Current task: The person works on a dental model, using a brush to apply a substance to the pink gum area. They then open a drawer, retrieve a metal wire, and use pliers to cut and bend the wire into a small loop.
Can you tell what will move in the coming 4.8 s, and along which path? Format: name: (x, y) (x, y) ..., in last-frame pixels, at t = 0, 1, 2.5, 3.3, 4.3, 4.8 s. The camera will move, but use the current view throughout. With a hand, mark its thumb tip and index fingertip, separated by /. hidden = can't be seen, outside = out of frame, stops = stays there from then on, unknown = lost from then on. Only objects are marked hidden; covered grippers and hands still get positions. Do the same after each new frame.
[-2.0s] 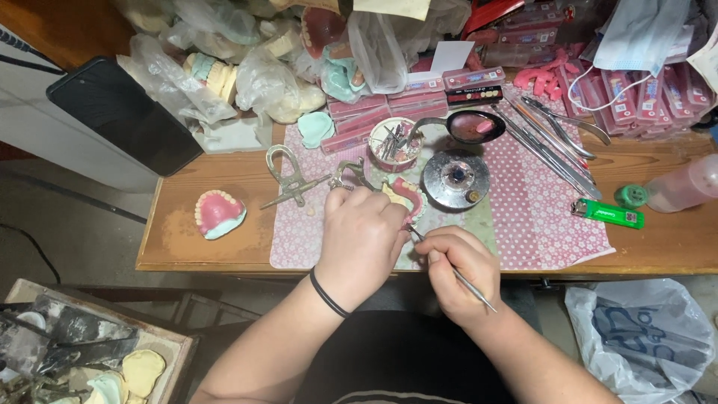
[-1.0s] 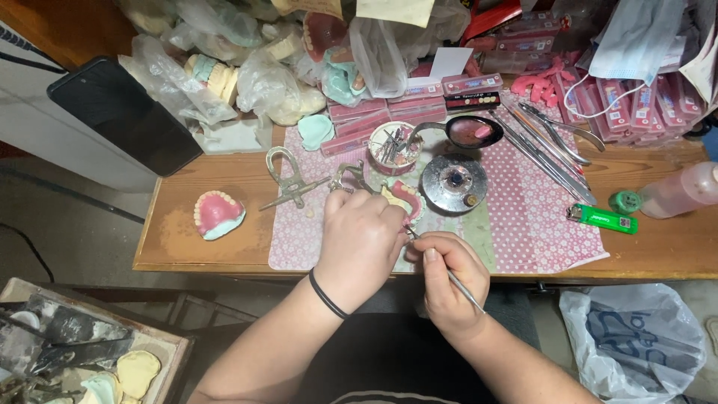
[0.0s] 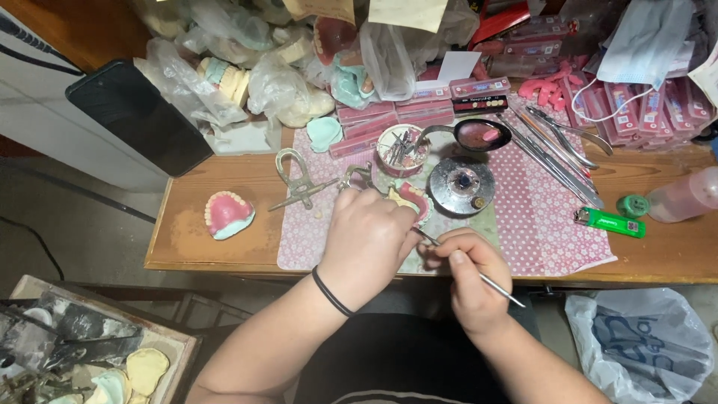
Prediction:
dental model on metal articulator: (406, 200) (403, 212) (400, 200) (407, 191) (406, 193) (401, 216)
thin metal wax carver: (471, 269) (563, 245) (534, 212) stops
plastic alcohol torch bottle: (687, 195) (687, 195) (711, 190) (468, 236) (495, 238) (707, 201)
left hand: (413, 234)/(403, 232) (485, 129)/(479, 122) (371, 228)/(353, 183) (381, 225)/(354, 187) (374, 223)/(354, 184) (374, 244)/(361, 204)
right hand: (456, 251)/(439, 255) (556, 227)/(539, 225) (662, 199)/(705, 196) (447, 259)/(479, 215) (473, 259)/(510, 213) (685, 209)/outside

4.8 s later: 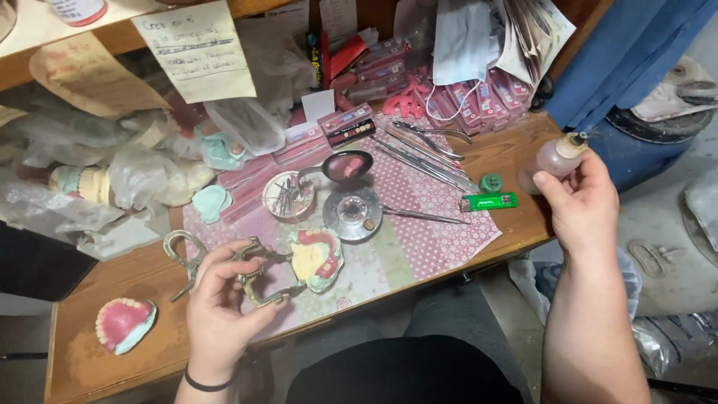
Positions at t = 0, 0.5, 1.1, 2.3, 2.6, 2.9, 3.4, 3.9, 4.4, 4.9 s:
flat metal wax knife: (426, 163) (426, 163) (414, 156) (352, 281) (354, 276) (352, 273) (353, 270) (358, 271) (416, 240) (425, 236)
left hand: (284, 301)/(257, 266) (281, 308)/(258, 277) (297, 301)/(269, 261) (301, 300)/(270, 275) (301, 300)/(271, 275) (301, 301)/(272, 276) (300, 301)/(272, 277) (299, 301)/(271, 276) (278, 284)/(249, 249) (283, 285)/(241, 244)
right hand: (538, 173)/(557, 148) (453, 178)/(449, 174) (459, 178)/(454, 164) (374, 290)/(364, 277) (375, 289)/(367, 274) (373, 287)/(367, 272) (370, 280)/(367, 269) (380, 279)/(373, 274) (426, 248)/(424, 229) (448, 254)/(423, 230)

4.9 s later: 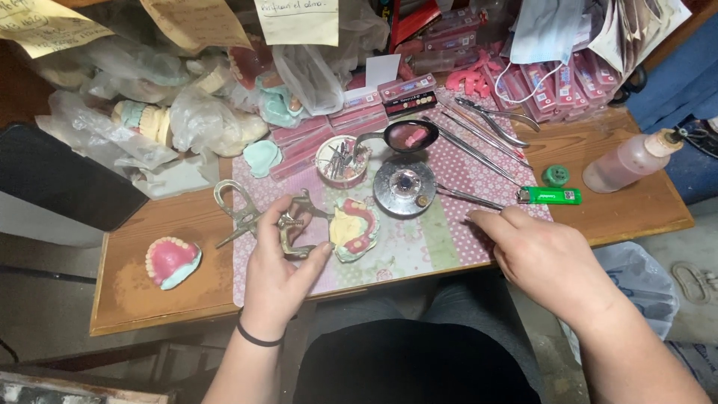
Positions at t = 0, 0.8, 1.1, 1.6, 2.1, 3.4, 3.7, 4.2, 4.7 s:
flat metal wax knife: (477, 221) (484, 226) (522, 196) (483, 122) (484, 122) (486, 132) (486, 132) (486, 132) hidden
wooden drawer with utility knife and tools: hidden hidden hidden hidden hidden hidden (526, 263) (524, 329) (519, 311)
wooden drawer with purple lighter and small supplies: hidden hidden hidden hidden hidden (289, 309) (282, 315) (280, 320) (281, 384)
red and black cutting pliers: hidden hidden hidden hidden hidden hidden hidden (554, 293) (543, 266)
left hand: (328, 249)/(291, 203) (327, 247)/(291, 203) (327, 248)/(292, 202) (325, 248)/(291, 201) (321, 243)/(292, 209) (278, 315)/(271, 312) (305, 327)/(294, 318) (317, 335)/(307, 326) outside
right hand: (498, 244)/(475, 215) (486, 227)/(494, 230) (530, 189)/(562, 214) (505, 145)/(517, 165) (529, 140)/(515, 121) (552, 264)/(528, 259) (503, 289)/(497, 279) outside (539, 306)/(552, 292)

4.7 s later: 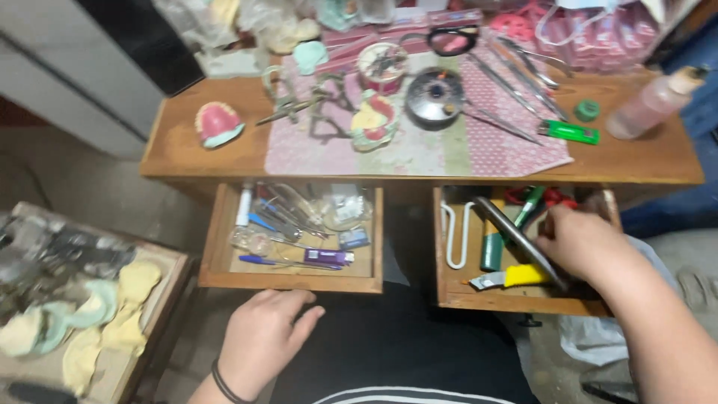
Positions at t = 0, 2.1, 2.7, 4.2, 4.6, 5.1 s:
wooden drawer with purple lighter and small supplies: (296, 238) (267, 241) stops
red and black cutting pliers: (550, 202) (568, 201) (345, 191) (359, 189) (351, 196) (348, 209)
thin coiled metal wire: (337, 211) (302, 207) (336, 210) (303, 207) stops
left hand: (318, 312)/(310, 303) (264, 192)/(270, 182) (341, 217)/(345, 216) (261, 194)/(273, 182) (273, 210)/(285, 193) (298, 210)/(299, 185)
right hand: (538, 240)/(553, 232) (533, 256)/(543, 209) (352, 214)/(353, 203) (372, 228)/(372, 221) (376, 227)/(355, 219) (382, 234)/(352, 223)

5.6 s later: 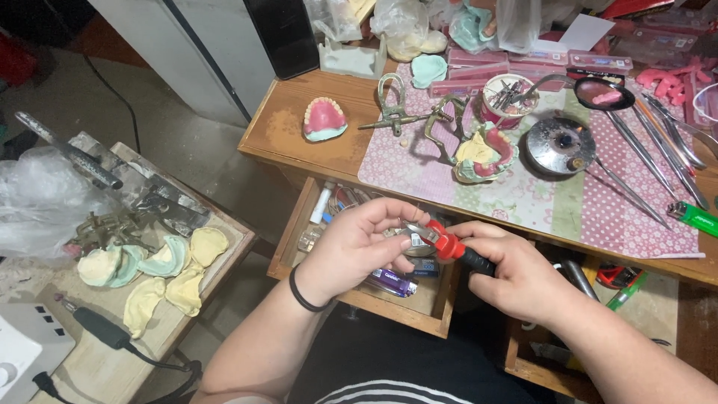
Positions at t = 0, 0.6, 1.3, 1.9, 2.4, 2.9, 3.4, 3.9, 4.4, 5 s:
red and black cutting pliers: (445, 244) (444, 244) (441, 246) (439, 258) (470, 226) (478, 258) (501, 222) (490, 240) (494, 220) (446, 240)
thin coiled metal wire: (404, 233) (404, 234) (409, 238) (419, 228) (428, 232) (436, 235) (429, 221) (430, 222) (430, 231) (406, 227)
left hand: (408, 243)/(421, 216) (407, 251)/(424, 223) (411, 244)/(423, 229) (407, 226)/(408, 235) (377, 147)/(378, 156) (418, 224)/(436, 232) (413, 216)/(413, 197) (398, 206)/(405, 208) (403, 236)/(415, 222) (383, 226)/(396, 206)
right hand: (477, 278)/(447, 264) (476, 279)/(449, 270) (473, 271)/(459, 229) (461, 262)/(454, 237) (486, 239)/(482, 212) (460, 276)/(447, 261) (464, 264)/(456, 242) (453, 274)/(444, 253) (459, 251)/(454, 230) (465, 273)/(480, 267)

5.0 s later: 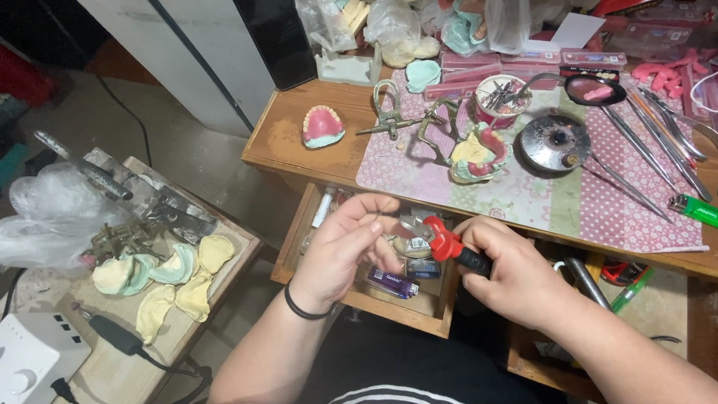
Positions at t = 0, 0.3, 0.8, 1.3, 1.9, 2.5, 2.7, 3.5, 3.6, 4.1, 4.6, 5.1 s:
red and black cutting pliers: (443, 240) (450, 220) (465, 212) (469, 210) (497, 193) (422, 294) (405, 304) (471, 208) (465, 209) (467, 203) (487, 200) (485, 202)
thin coiled metal wire: (402, 228) (420, 232) (446, 244) (445, 242) (444, 247) (406, 229) (410, 231) (429, 223) (430, 224) (430, 232) (429, 229) (429, 225)
left hand: (378, 227)/(392, 207) (397, 237)/(414, 227) (425, 249)/(445, 244) (425, 253)/(441, 244) (426, 258)/(427, 221) (384, 219)/(381, 199) (390, 228)/(401, 208) (400, 222)/(411, 212) (404, 222)/(413, 215) (399, 227)/(412, 225) (382, 243)/(398, 239) (335, 234)/(358, 226)
right hand: (463, 272)/(477, 266) (449, 259)/(449, 248) (451, 245)/(454, 252) (448, 250)/(451, 254) (464, 229)/(465, 229) (437, 289)/(440, 280) (422, 283)/(436, 281) (450, 240)/(457, 232) (449, 240)/(455, 232) (450, 234)/(456, 228) (463, 231)/(469, 224) (464, 233)/(470, 224)

